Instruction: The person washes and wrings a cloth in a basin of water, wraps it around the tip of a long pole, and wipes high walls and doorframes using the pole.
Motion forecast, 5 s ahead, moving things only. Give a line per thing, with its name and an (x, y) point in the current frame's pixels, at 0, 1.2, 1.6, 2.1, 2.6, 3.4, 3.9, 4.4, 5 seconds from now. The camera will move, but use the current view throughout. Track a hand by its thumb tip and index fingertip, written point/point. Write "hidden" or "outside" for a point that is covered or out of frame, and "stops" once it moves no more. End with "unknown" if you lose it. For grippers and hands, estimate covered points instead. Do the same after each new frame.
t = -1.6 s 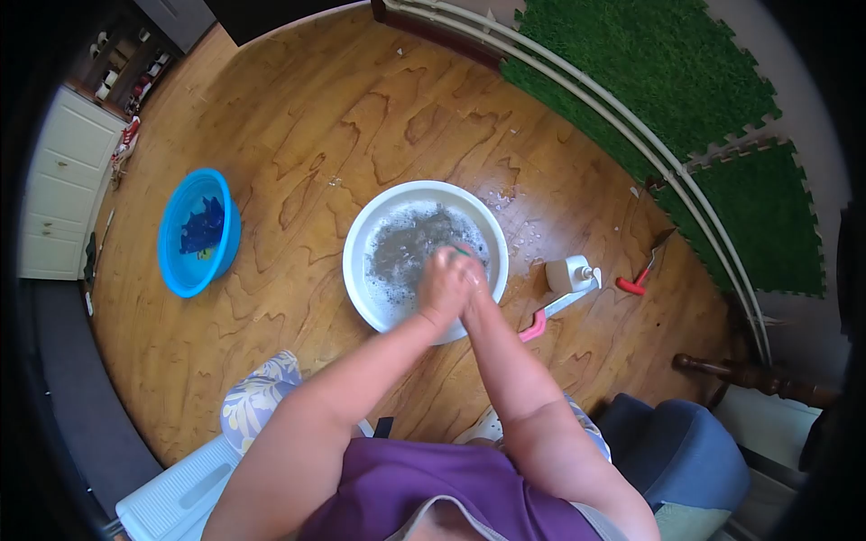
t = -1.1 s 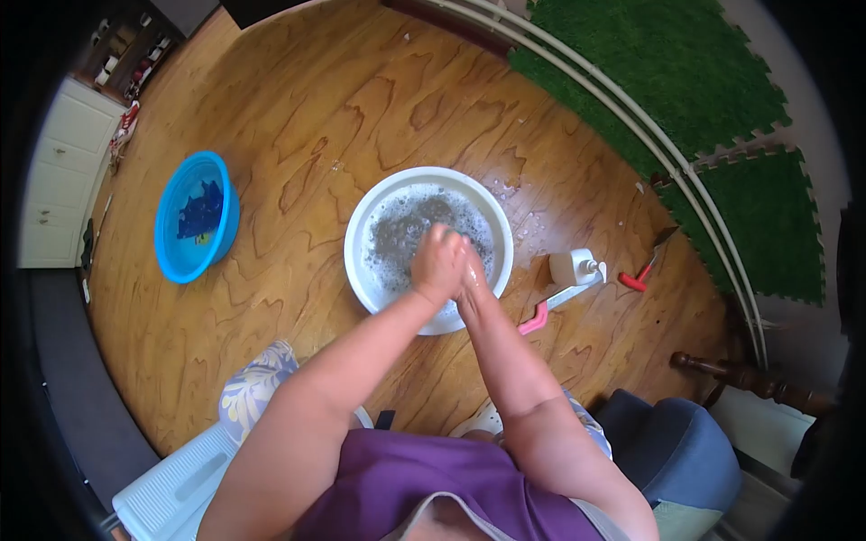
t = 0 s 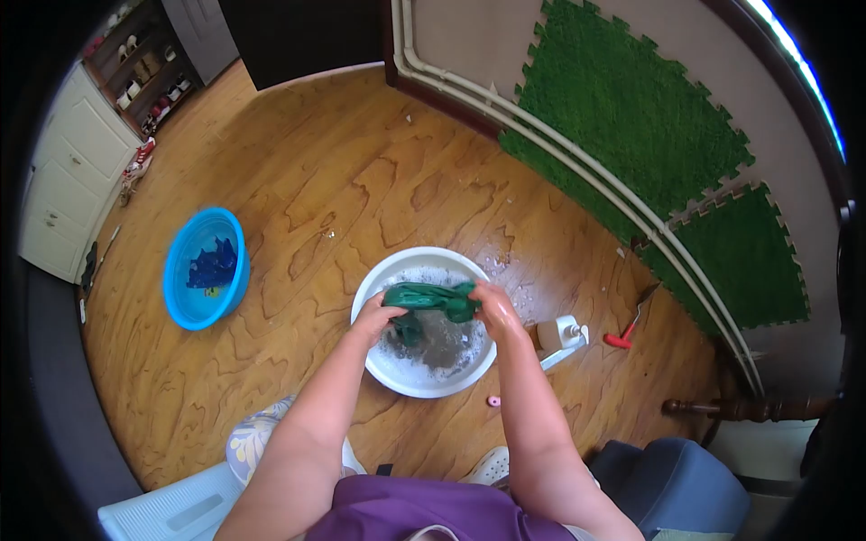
green cloth: (428, 300) (409, 333) (417, 309) (415, 332) (422, 337) (459, 371) (468, 474) hidden hidden
left hand: (407, 313)/(406, 299) (422, 317)/(418, 309) (421, 282)/(417, 274) (439, 307)/(431, 313) (433, 322)/(424, 319) (399, 381)/(399, 358) (438, 510)/(434, 467) unknown
right hand: (468, 295)/(460, 289) (396, 348)/(409, 322) (437, 298)/(422, 288) (399, 338)/(403, 332) (405, 354)/(419, 340) (446, 407)/(461, 370) (482, 523)/(474, 478) unknown

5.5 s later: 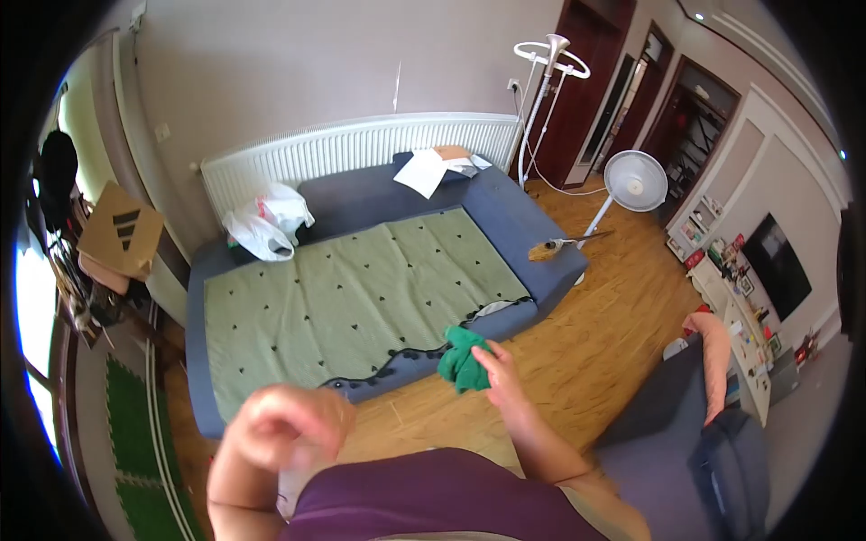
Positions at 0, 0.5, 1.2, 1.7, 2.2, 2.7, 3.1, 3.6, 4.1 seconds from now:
green cloth: (464, 360) (550, 338) (601, 241) (610, 246) (614, 242) (559, 228) (530, 261) (544, 252) (541, 257)
left hand: (313, 455)/(327, 440) (562, 370)/(594, 366) (563, 219)/(569, 219) (608, 251)/(612, 251) (635, 234)/(639, 224) (548, 225)/(543, 220) (505, 268)/(510, 267) (512, 289)/(506, 295) (532, 251)/(523, 254)
right hand: (475, 350)/(466, 343) (573, 314)/(565, 310) (613, 240)/(611, 233) (630, 234)/(630, 231) (618, 246)/(604, 253) (577, 225)/(563, 223) (544, 241)/(530, 243) (548, 243)/(541, 245) (563, 237)/(557, 230)

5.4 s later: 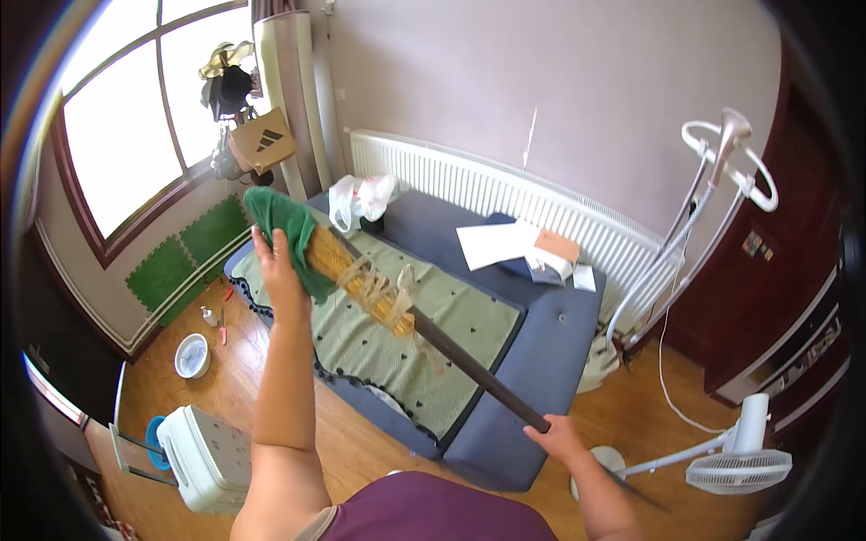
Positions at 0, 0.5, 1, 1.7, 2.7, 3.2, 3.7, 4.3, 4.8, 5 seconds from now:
green cloth: (287, 233) (200, 69) (196, 11) outside outside outside outside outside stops
long dark pole with straw broom head: (474, 369) (364, 234) (342, 187) (377, 173) (380, 138) (345, 132) (338, 119) (299, 109) (298, 109) (300, 102)
left hand: (277, 234)/(267, 224) (439, 374)/(451, 352) (398, 312)/(407, 303) (379, 197)/(383, 207) (385, 237)/(387, 223) (343, 150)/(342, 153) (332, 138)/(340, 137) (305, 137)/(304, 137) (309, 125)/(311, 127) (316, 124)/(315, 126)
right hand: (526, 430)/(542, 431) (385, 309)/(406, 323) (376, 248)/(379, 245) (463, 473)/(471, 467) (406, 402)/(417, 406) (380, 363)/(388, 373) (367, 348)/(374, 358) (318, 278)/(326, 285) (323, 273)/(330, 277) (323, 271)/(331, 279)

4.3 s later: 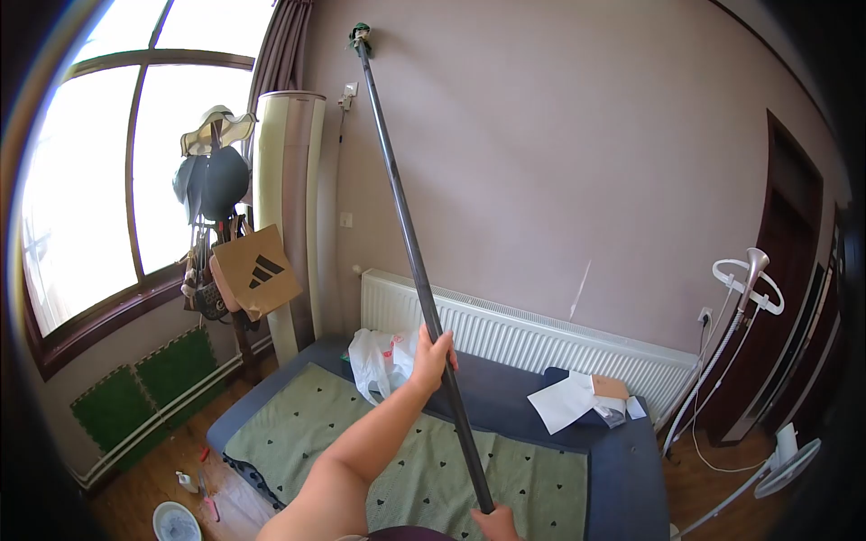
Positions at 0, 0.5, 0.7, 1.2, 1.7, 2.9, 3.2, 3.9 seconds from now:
green cloth: (360, 38) (341, 50) (348, 45) (422, 11) outside outside outside outside
long dark pole with straw broom head: (419, 277) (406, 273) (414, 263) (474, 245) (608, 253) (607, 235) (531, 216) (473, 212)
left hand: (451, 334)/(443, 331) (432, 305)/(427, 306) (442, 305)/(435, 306) (501, 310)/(492, 309) (618, 321)/(608, 318) (624, 303)/(617, 299) (556, 273)/(549, 270) (501, 282)/(484, 261)
right hand: (477, 512)/(482, 514) (476, 504)/(474, 502) (482, 503)/(482, 505) (506, 509)/(500, 516) (546, 519)/(537, 532) (567, 489)/(566, 492) (536, 469)/(538, 473) (494, 400)/(500, 415)

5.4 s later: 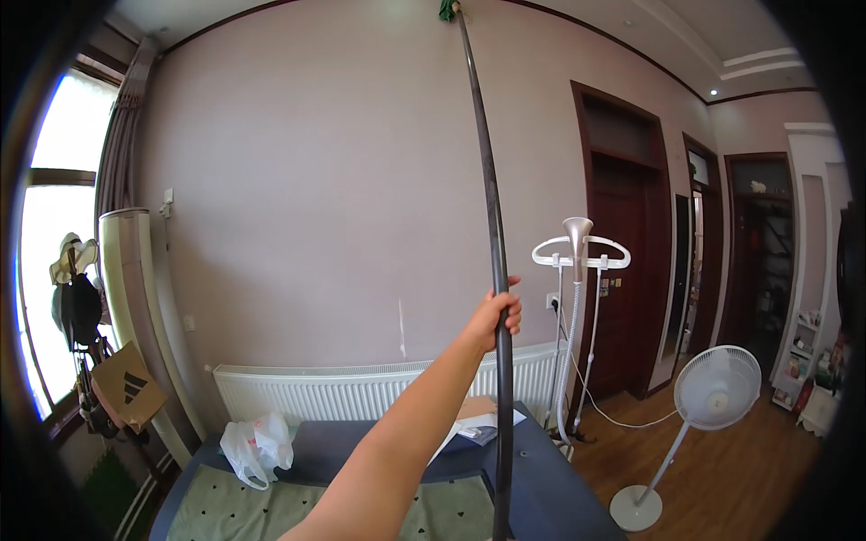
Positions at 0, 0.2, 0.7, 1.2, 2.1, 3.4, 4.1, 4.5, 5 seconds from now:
green cloth: (448, 9) (460, 9) (383, 7) (232, 33) (75, 153) (82, 162) (89, 166) (102, 179) (112, 203)
long dark pole with straw broom head: (498, 257) (523, 259) (437, 255) (308, 251) (130, 261) (112, 248) (120, 265) (151, 301) (185, 343)
left hand: (522, 294)/(522, 278) (542, 280)/(531, 272) (457, 288)/(448, 281) (331, 293)/(328, 284) (149, 278)/(144, 267) (129, 265)/(121, 255) (137, 274)/(129, 270) (168, 313)/(158, 307) (211, 371)/(200, 363)
right hand: outside (511, 524)/(515, 521) (449, 534)/(462, 515) (360, 535)/(369, 537) (163, 384)/(175, 366) (130, 329)/(138, 315) (149, 368)/(156, 355) (228, 446)/(232, 429) (322, 514)/(320, 497)

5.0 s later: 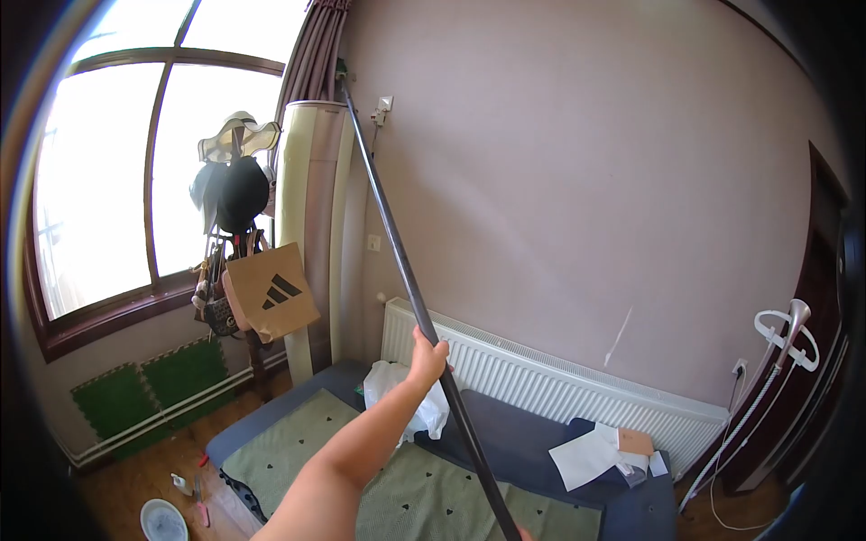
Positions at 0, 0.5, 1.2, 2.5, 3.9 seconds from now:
green cloth: (341, 69) (341, 47) outside outside outside
long dark pole with straw broom head: (413, 291) (401, 266) (404, 132) (539, 170) (565, 183)
left hand: (441, 339)/(422, 319) (425, 305)/(407, 285) (437, 165)/(405, 145) (564, 323)/(531, 263) (590, 280)/(580, 279)
right hand: outside/(512, 522) (481, 530)/(480, 522) (439, 300)/(454, 275) (547, 447)/(556, 421) (535, 474)/(569, 451)

